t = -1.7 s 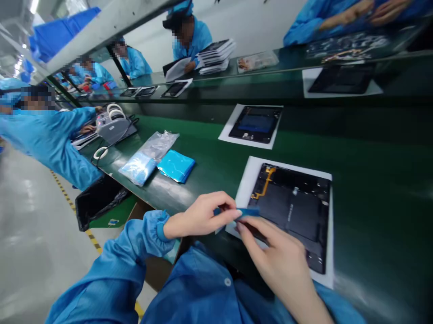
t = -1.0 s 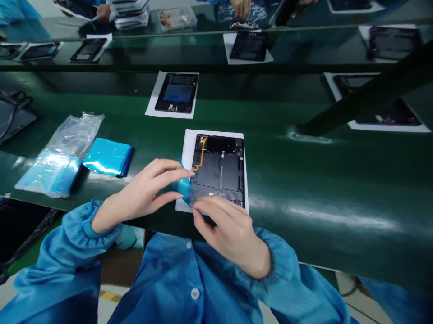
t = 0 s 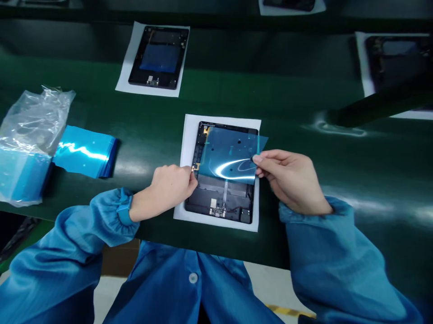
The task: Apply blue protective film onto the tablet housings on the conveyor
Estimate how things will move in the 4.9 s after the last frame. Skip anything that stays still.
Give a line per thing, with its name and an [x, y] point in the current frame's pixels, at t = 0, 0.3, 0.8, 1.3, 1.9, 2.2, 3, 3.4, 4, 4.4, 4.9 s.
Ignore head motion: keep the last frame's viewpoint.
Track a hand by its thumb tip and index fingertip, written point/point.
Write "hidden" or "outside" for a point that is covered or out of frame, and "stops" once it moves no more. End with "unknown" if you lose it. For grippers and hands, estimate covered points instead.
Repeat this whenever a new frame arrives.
white paper sheet: [219, 174] [219, 175] [221, 168] [222, 165] [222, 165] [222, 166] [221, 168] stops
blue protective film: [231, 155] [227, 162] [227, 175] [228, 176] [229, 176] [228, 176] [227, 175] [227, 175] [230, 176] [239, 177] [228, 181]
left hand: [191, 175]/[183, 183] [190, 186]/[181, 194] [192, 198]/[192, 196] [194, 200]/[192, 197] [194, 200]/[193, 197] [194, 200]/[193, 196] [193, 200]/[192, 195] [193, 200]/[192, 196] [205, 178]/[208, 174] [218, 176]/[243, 171] [201, 194]/[200, 140]
right hand: [247, 159]/[255, 158] [242, 166]/[252, 165] [244, 175]/[253, 176] [244, 177]/[253, 179] [245, 179]/[254, 180] [246, 179]/[253, 181] [245, 178]/[253, 182] [244, 178]/[250, 181] [259, 160]/[260, 167] [259, 153]/[256, 159] [205, 175]/[201, 158]

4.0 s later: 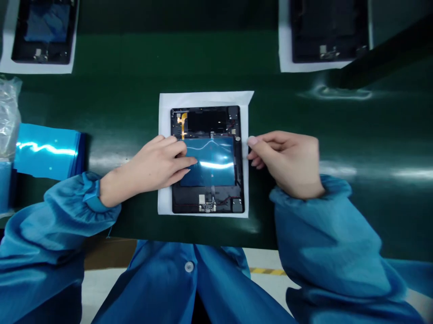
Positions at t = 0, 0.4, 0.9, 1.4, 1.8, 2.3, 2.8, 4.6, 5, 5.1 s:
black tablet housing: [206, 160] [206, 160] [206, 160] [206, 160] [206, 160] [206, 160] [207, 158] [48, 30] stops
black tablet housing: [330, 29] [330, 29] [330, 29] [330, 29] [330, 29] [330, 29] [330, 29] [225, 39] [225, 164] [222, 168]
white paper sheet: [204, 155] [204, 155] [204, 155] [204, 155] [204, 155] [204, 155] [203, 156] [48, 34] stops
white paper sheet: [326, 34] [326, 34] [326, 34] [326, 34] [326, 34] [326, 34] [326, 34] [217, 57] [222, 170] [219, 174]
blue protective film: [208, 162] [219, 162] [204, 169] [204, 169] [204, 169] [204, 169] [207, 159] [51, 33] stops
left hand: [188, 167]/[193, 161] [203, 162]/[230, 154] [186, 183]/[181, 123] [185, 184]/[181, 124] [186, 182]/[181, 123] [192, 137]/[185, 107] [195, 97]/[193, 99] [121, 130]/[112, 115] [83, 154]/[76, 156] [75, 152]/[69, 158]
right hand: [245, 139]/[248, 147] [245, 131]/[243, 139] [188, 163]/[184, 145] [203, 185]/[198, 166] [230, 177]/[224, 165] [263, 169]/[250, 170] [244, 165]/[251, 145] [268, 41]/[260, 60] [261, 186]/[258, 180] [257, 190]/[259, 182]

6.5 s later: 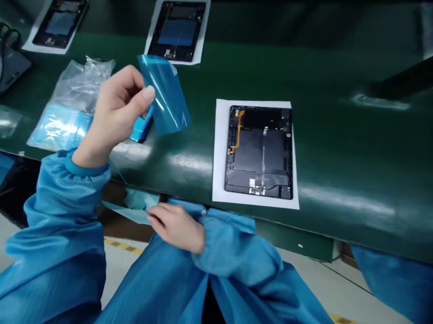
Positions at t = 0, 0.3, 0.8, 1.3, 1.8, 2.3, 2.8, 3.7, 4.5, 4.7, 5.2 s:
black tablet housing: [260, 150] [260, 150] [260, 150] [260, 150] [260, 150] [247, 146] [249, 140] [249, 138] stops
white paper sheet: [255, 154] [255, 154] [255, 154] [255, 154] [255, 154] [241, 147] [244, 141] stops
blue protective film: [165, 94] [191, 118] [209, 142] [245, 172] [283, 139] [254, 146] [256, 148] [255, 148] [253, 146] stops
pale teal backing liner: [129, 212] [138, 200] hidden hidden hidden hidden hidden hidden hidden hidden hidden
left hand: [156, 88]/[141, 100] [168, 121]/[151, 128] [187, 168]/[183, 172] unknown
right hand: [148, 218]/[149, 217] [133, 198]/[136, 187] [199, 180]/[201, 171] [248, 182]/[244, 182] [290, 142]/[300, 144] [269, 150]/[277, 149] stops

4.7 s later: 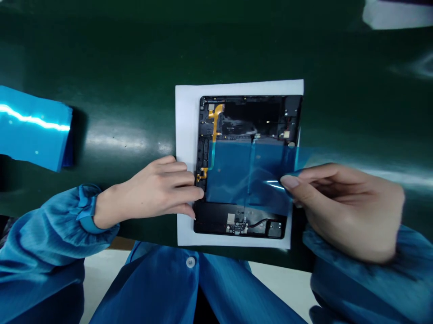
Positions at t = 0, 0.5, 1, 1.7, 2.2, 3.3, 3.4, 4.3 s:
black tablet housing: [246, 167] [247, 167] [249, 167] [277, 205] stops
white paper sheet: [237, 165] [238, 166] [240, 166] [260, 200] [260, 200] [260, 200] [260, 200] [263, 205]
blue protective film: [254, 176] [253, 175] [253, 174] [267, 186] [271, 194] stops
left hand: [203, 217]/[195, 196] [203, 217]/[196, 196] [204, 219]/[197, 196] [240, 179]/[259, 175] [220, 196]/[231, 112] [226, 196]/[234, 110] [226, 196]/[234, 110] [250, 104]/[249, 78]
right hand: [277, 178]/[287, 176] [276, 178]/[286, 175] [277, 178]/[286, 175] [341, 153]/[335, 160] [234, 209]/[226, 184] [274, 188]/[279, 165] [270, 218]/[273, 196] [310, 203]/[307, 185]

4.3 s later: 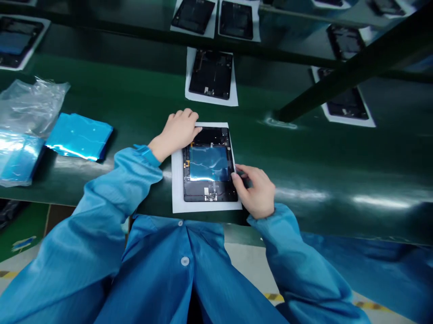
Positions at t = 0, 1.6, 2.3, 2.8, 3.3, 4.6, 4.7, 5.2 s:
black tablet housing: [209, 164] [245, 78] [198, 77] stops
black tablet housing: [211, 74] [189, 78] [176, 118] [206, 160] stops
white paper sheet: [206, 167] [242, 81] [195, 78] stops
white paper sheet: [211, 77] [188, 82] [177, 127] [205, 164] stops
blue protective film: [209, 164] [245, 79] [198, 78] stops
blue protective film: hidden hidden hidden [84, 135] [150, 176] [129, 132] [135, 136] [157, 147]
pale teal backing liner: hidden hidden hidden hidden [156, 166] [106, 231] [104, 226] hidden
left hand: [198, 130]/[196, 121] [168, 80]/[166, 81] [144, 121]/[142, 125] [107, 143]/[97, 144] [144, 172]/[139, 176] [114, 129]/[101, 139] [122, 136]/[106, 145] [147, 157]/[141, 168]
right hand: [234, 174]/[233, 168] [256, 75]/[257, 72] [202, 121]/[194, 130] [225, 177]/[222, 173] [146, 199]/[157, 171] [99, 221]/[105, 209] [96, 230]/[102, 220] [149, 172]/[151, 174]

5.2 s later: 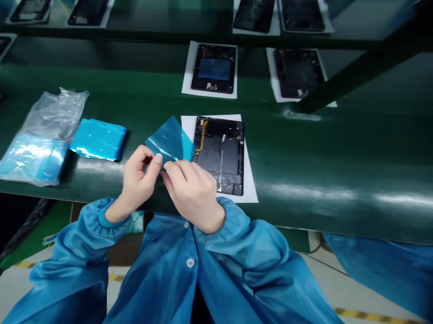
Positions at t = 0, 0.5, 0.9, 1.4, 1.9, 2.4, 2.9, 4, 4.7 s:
black tablet housing: [219, 155] [219, 155] [219, 155] [217, 156] [214, 152] [213, 147] stops
white paper sheet: [218, 158] [218, 158] [218, 158] [218, 158] [213, 153] [210, 148] stops
blue protective film: [170, 144] [177, 174] [230, 149] [225, 147] [222, 159] stops
left hand: [161, 154]/[155, 165] [162, 171]/[173, 176] [180, 154]/[174, 153] [189, 162]/[182, 169] [186, 160]/[188, 157] [191, 161]/[192, 162] stops
right hand: [163, 169]/[165, 171] [196, 190]/[187, 187] [247, 154]/[250, 155] [237, 147]/[244, 150] [233, 157]/[240, 159] [234, 159]/[239, 159] stops

